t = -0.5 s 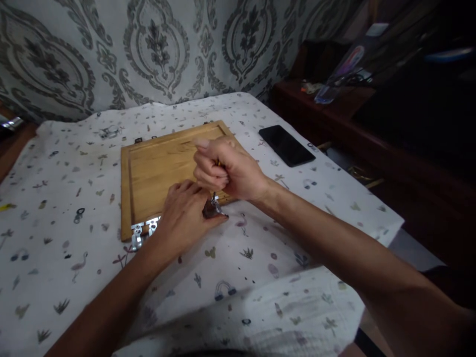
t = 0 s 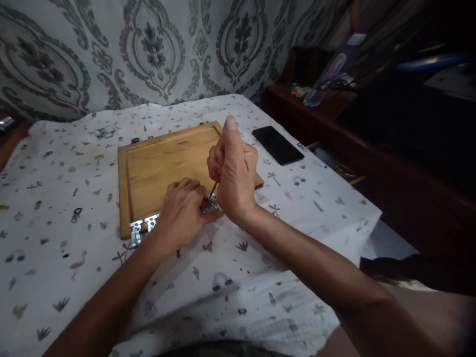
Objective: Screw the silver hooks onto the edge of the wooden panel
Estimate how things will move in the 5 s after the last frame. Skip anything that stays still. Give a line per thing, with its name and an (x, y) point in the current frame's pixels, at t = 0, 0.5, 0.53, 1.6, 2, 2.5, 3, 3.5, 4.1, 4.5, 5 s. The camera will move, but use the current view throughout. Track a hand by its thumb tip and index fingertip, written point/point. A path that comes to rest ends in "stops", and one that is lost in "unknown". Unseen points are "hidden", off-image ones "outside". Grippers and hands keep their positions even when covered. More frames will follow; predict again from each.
yellow and black screwdriver: (219, 178) (219, 176) (219, 176) (230, 160) (226, 174) (221, 178) (218, 180) (245, 166) (233, 179) (225, 182) (221, 187)
right hand: (231, 108)/(232, 161) (209, 137)/(218, 173) (209, 142)/(221, 175) (246, 55)/(266, 148) (223, 119)/(249, 166) (223, 119)/(243, 169) (215, 121)/(232, 173) (264, 104)/(276, 161) (248, 121)/(257, 178) (239, 120)/(247, 180) (215, 139)/(240, 187)

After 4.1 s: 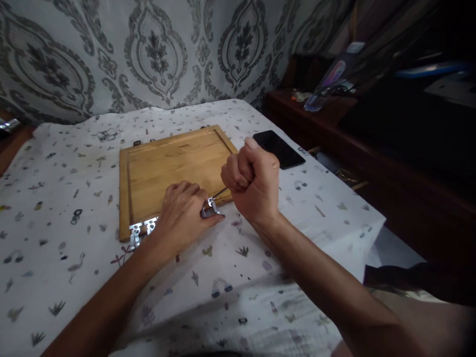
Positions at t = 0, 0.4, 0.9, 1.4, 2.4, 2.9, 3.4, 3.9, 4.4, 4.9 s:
yellow and black screwdriver: (234, 182) (225, 185) (221, 190) (222, 185) (210, 185) (234, 167) (226, 178) (232, 178) (237, 175) (236, 178)
left hand: (221, 216)/(206, 206) (221, 215)/(206, 206) (221, 213)/(207, 206) (221, 214)/(206, 208) (220, 214)/(209, 205) (221, 215)/(207, 209) (221, 216)/(206, 209) (221, 215)/(204, 207) (187, 192)/(195, 197) (188, 204)/(209, 209)
right hand: (249, 125)/(257, 182) (240, 124)/(247, 184) (216, 142)/(240, 190) (234, 124)/(246, 183) (192, 154)/(230, 176) (246, 99)/(263, 155) (228, 131)/(255, 170) (236, 134)/(260, 170) (244, 129)/(262, 165) (240, 132)/(260, 168)

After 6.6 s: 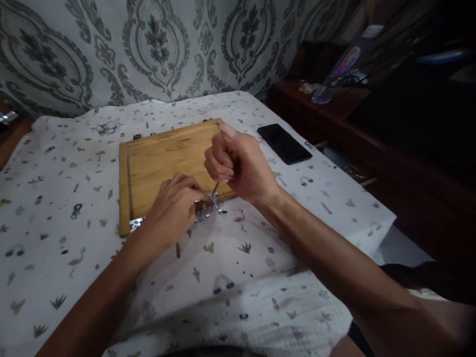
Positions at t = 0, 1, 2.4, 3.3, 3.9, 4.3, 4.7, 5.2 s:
yellow and black screwdriver: (222, 175) (216, 171) (211, 172) (231, 166) (235, 171) (236, 171) stops
left hand: (189, 200)/(212, 205) (192, 199)/(212, 207) (193, 198)/(211, 206) (191, 199)/(210, 208) (194, 195)/(209, 197) (193, 198)/(209, 204) (206, 205)/(195, 199) (203, 218)/(190, 201)
right hand: (216, 117)/(230, 164) (204, 103)/(229, 165) (194, 113)/(229, 165) (246, 86)/(260, 156) (242, 112)/(261, 164) (243, 111)/(262, 166) (257, 99)/(267, 165) (268, 94)/(267, 164)

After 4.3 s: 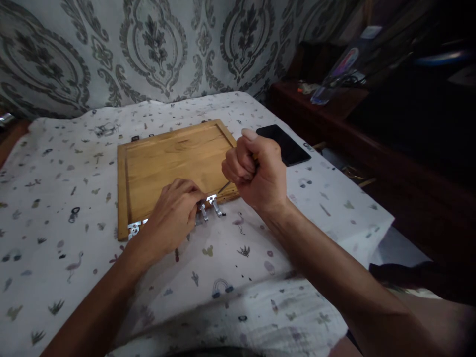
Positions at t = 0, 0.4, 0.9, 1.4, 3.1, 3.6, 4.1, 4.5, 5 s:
yellow and black screwdriver: (234, 177) (238, 175) (237, 175) (262, 157) stops
left hand: (191, 201)/(207, 207) (204, 209)/(194, 203) (202, 222)/(189, 204) (158, 173)/(161, 172) (95, 156)/(89, 149) (108, 140)/(104, 134) unknown
right hand: (240, 117)/(260, 171) (254, 105)/(265, 170) (265, 100)/(265, 168) (298, 92)/(300, 142) (269, 130)/(288, 136) stops

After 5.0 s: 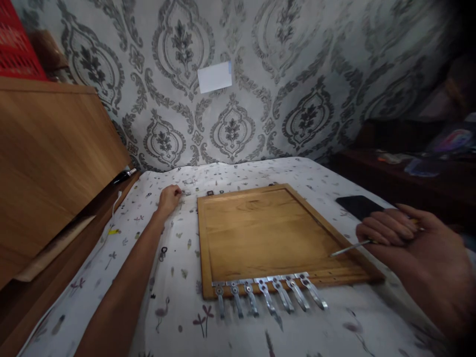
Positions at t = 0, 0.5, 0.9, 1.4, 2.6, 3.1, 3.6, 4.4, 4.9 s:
yellow and black screwdriver: (370, 241) (368, 241) (367, 241) (370, 242) (364, 252) (359, 267) (366, 263) (389, 267) (395, 268)
left hand: (183, 192)/(181, 187) (179, 186)/(177, 182) (171, 188)/(169, 183) (163, 210)/(163, 202) (176, 250)/(178, 238) (174, 251)/(180, 235) (247, 298)/(242, 261) (335, 324)/(303, 281) (335, 319)/(301, 284)
right hand: (384, 216)/(420, 230) (380, 215)/(417, 229) (380, 216)/(412, 229) (393, 218)/(421, 238) (385, 205)/(407, 239) (387, 227)/(423, 275) (395, 227)/(432, 278) (414, 229)/(451, 279) (417, 228)/(459, 282)

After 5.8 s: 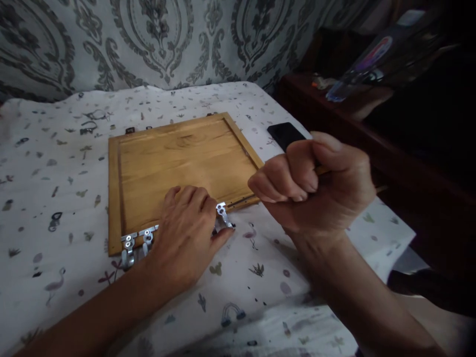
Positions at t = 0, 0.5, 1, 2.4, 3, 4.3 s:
yellow and black screwdriver: (268, 189) (243, 188) (240, 188) (232, 184) (222, 197) (225, 200)
right hand: (302, 130)/(317, 187) (254, 130)/(295, 178) (247, 134)/(284, 182) (249, 118)/(234, 180) (238, 150)/(232, 196) (265, 109)/(249, 193)

